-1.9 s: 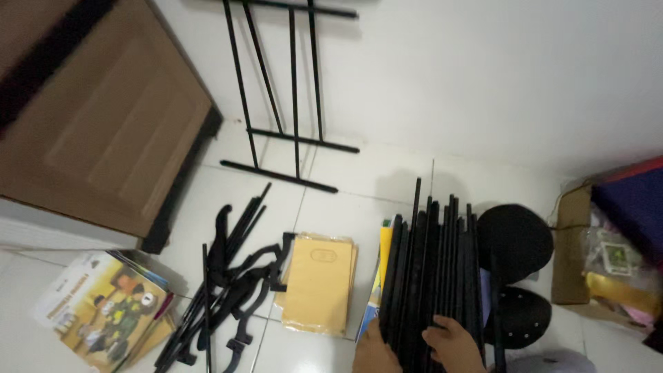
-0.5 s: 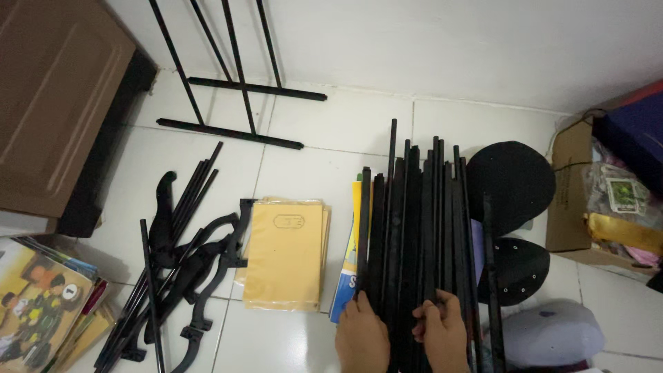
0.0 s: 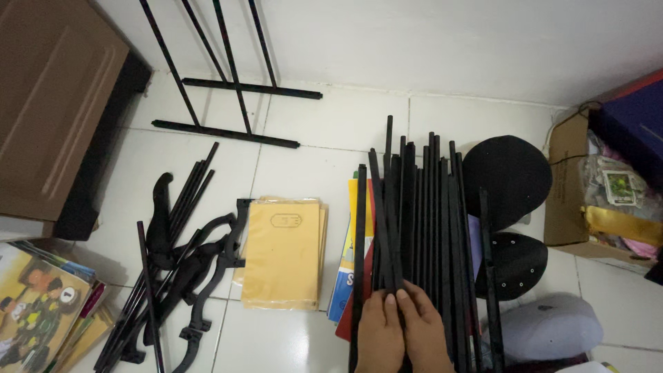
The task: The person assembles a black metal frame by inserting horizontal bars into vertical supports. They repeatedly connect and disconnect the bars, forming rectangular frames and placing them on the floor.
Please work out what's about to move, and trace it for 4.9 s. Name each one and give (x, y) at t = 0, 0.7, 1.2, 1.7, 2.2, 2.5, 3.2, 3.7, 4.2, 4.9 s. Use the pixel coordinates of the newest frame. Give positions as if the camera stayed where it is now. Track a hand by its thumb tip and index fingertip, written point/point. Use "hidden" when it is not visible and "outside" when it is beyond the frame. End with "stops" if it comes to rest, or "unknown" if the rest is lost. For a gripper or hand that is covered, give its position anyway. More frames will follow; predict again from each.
bunch of black square support bars: (390, 259) (486, 272) (484, 269) (473, 250) (589, 113) hidden hidden hidden hidden hidden
black round metal rod: hidden (367, 266) (360, 277) (366, 260) (581, 102) hidden hidden hidden hidden hidden
black round metal rod: hidden hidden (378, 278) (375, 254) (478, 91) hidden hidden hidden hidden hidden
left hand: (391, 300)/(391, 292) (372, 316)/(368, 301) (374, 310)/(365, 304) (389, 293)/(370, 280) (573, 110)/(533, 125) unknown
right hand: (402, 292)/(400, 283) (465, 302)/(483, 299) (474, 306)/(495, 306) (455, 310)/(466, 305) (511, 238)/(506, 216) unknown

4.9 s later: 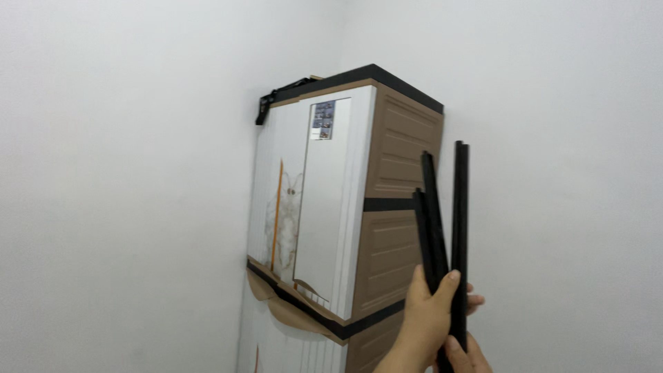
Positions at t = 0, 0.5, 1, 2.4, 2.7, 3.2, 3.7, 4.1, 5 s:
bunch of black square support bars: (435, 275) (418, 296) (376, 301) (389, 346) (403, 354) outside (459, 353) (483, 344) (487, 337)
black round metal rod: (461, 264) (425, 266) (361, 286) (498, 350) outside outside outside (614, 372) outside
black round metal rod: (456, 264) (420, 272) (354, 289) (367, 334) (381, 337) (414, 356) (443, 334) (458, 326) (460, 318)
left hand: (453, 271)/(453, 275) (441, 307)/(392, 274) (384, 316)/(367, 285) (389, 331)/(397, 334) (399, 325)/(413, 340) (444, 352)/(438, 347) (468, 325)/(471, 323) (484, 310)/(494, 319) (485, 308)/(489, 308)

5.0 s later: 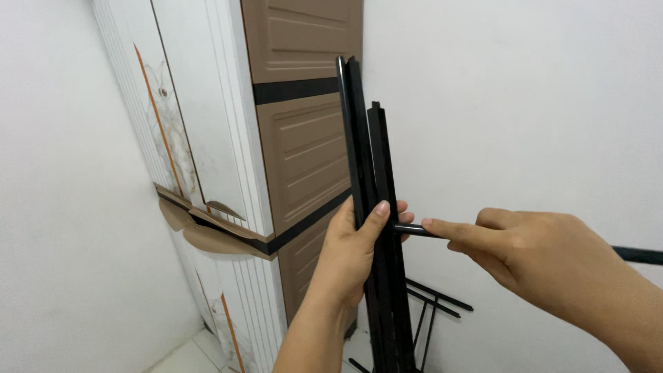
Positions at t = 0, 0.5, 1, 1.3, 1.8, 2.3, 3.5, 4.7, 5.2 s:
bunch of black square support bars: (387, 238) (323, 209) (286, 197) (280, 195) (273, 205) (281, 197) (271, 193) (275, 191) (286, 198)
black round metal rod: (549, 247) (479, 200) (432, 213) (421, 188) (404, 179) (420, 191) (399, 178) (400, 192) (408, 204)
black round metal rod: (360, 218) (301, 197) (272, 178) (262, 187) (256, 198) (266, 189) (250, 190) (258, 188) (270, 195)
left hand: (383, 203)/(391, 200) (323, 178)/(330, 174) (294, 169)/(298, 169) (283, 177)/(291, 178) (281, 199)/(290, 194) (288, 198)/(297, 194) (278, 192)/(288, 191) (283, 190)/(292, 186) (294, 200)/(300, 195)
right hand: (460, 252)/(426, 222) (401, 205)/(360, 189) (322, 201)/(331, 206) (324, 185)/(332, 179) (322, 197)/(321, 180) (328, 196)/(337, 199) (306, 191)/(314, 176) (311, 194)/(317, 179) (322, 195)/(329, 211)

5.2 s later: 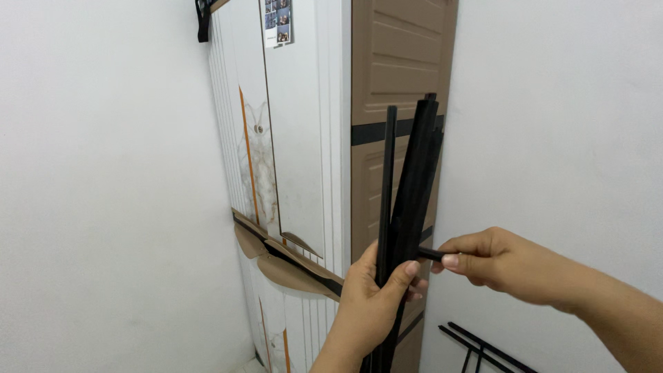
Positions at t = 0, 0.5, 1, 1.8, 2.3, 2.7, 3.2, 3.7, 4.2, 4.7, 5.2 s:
bunch of black square support bars: (402, 254) (401, 257) (397, 253) (412, 259) (431, 273) (436, 276) (425, 274) (443, 281) (520, 310) (564, 301) (544, 296)
black round metal rod: (554, 280) (567, 268) (548, 270) (578, 282) (579, 265) (540, 262) (555, 272) (636, 323) outside outside outside
black round metal rod: (383, 249) (379, 248) (382, 246) (387, 254) (409, 262) (410, 251) (504, 187) (536, 258) (602, 290) outside outside
left hand: (415, 259)/(415, 252) (411, 249)/(416, 244) (413, 250)/(415, 242) (422, 262)/(423, 259) (447, 265)/(442, 258) (464, 281)/(430, 230) (451, 285)/(431, 251) (470, 302)/(463, 254) (550, 353)/(538, 283) (580, 359)/(537, 317) (527, 338)/(557, 369)
right hand: (437, 254)/(440, 271) (439, 255)/(444, 249) (437, 252)/(437, 249) (442, 249)/(445, 236) (390, 217)/(425, 201) (394, 193)/(406, 194) (530, 86)/(530, 78) (463, 221)/(469, 201) (525, 230)/(543, 220) (608, 151)/(622, 140) outside/(653, 134)

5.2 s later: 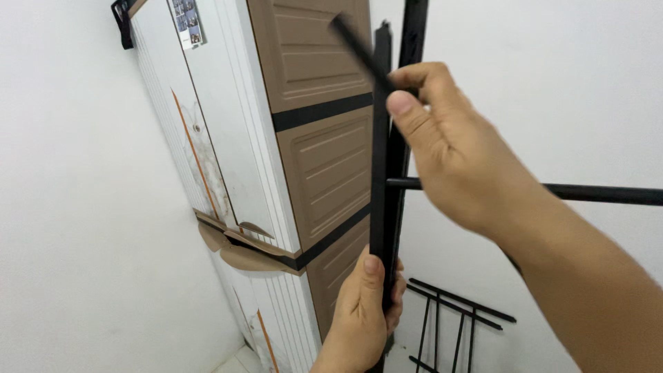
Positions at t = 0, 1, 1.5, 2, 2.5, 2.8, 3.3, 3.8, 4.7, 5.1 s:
bunch of black square support bars: (385, 223) (344, 243) (334, 230) (323, 218) (346, 216) (331, 208) (329, 203) (348, 199) (363, 227) (322, 243)
black round metal rod: (554, 192) (489, 93) (492, 97) (499, 98) (527, 163) (495, 152) (481, 167) (501, 190) (526, 227) (441, 166)
black round metal rod: (461, 181) (539, 241) (528, 257) (528, 254) (529, 301) (522, 271) (507, 291) (477, 308) (485, 340) (466, 273)
left hand: (367, 254)/(401, 275) (323, 211)/(359, 238) (310, 204)/(351, 232) (298, 190)/(337, 221) (331, 202)/(356, 236) (320, 192)/(345, 224) (319, 190)/(341, 220) (343, 196)/(356, 224) (355, 233)/(369, 254) (316, 251)/(337, 252)
right hand: (396, 96)/(390, 90) (433, 286)/(416, 275) (420, 299)/(396, 273) (414, 280)/(386, 256) (385, 292)/(387, 319) (373, 287)/(380, 288) (363, 285)/(365, 286) (360, 283)/(365, 300) (360, 314)/(351, 331) (368, 323)/(378, 299)

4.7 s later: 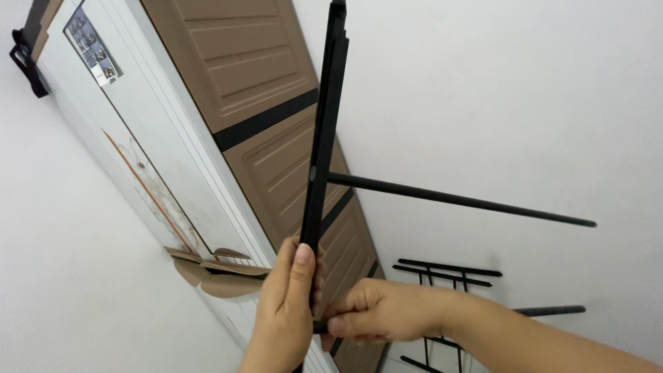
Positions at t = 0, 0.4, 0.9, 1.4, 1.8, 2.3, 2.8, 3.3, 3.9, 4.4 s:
bunch of black square support bars: (310, 238) (273, 264) (274, 270) (223, 301) (165, 319) (162, 332) (187, 337) (145, 345) (180, 350) (152, 336)
black round metal rod: (462, 201) (376, 157) (410, 169) (370, 216) (306, 177) (315, 219) (334, 249) (293, 211) (324, 240) (277, 206)
black round metal rod: (451, 318) (419, 258) (435, 284) (388, 332) (365, 305) (360, 339) (358, 366) (328, 335) (367, 356) (329, 335)
left hand: (302, 248)/(323, 264) (267, 275)/(293, 268) (266, 284)/(295, 277) (210, 317)/(245, 309) (144, 331)/(191, 323) (137, 345)/(188, 339) (171, 352)/(209, 339) (121, 364)/(173, 347) (160, 365)/(206, 350) (132, 353)/(182, 341)
right hand: (328, 327)/(324, 344) (334, 336)/(342, 307) (320, 351)/(336, 340) outside outside/(239, 363) outside outside outside outside outside

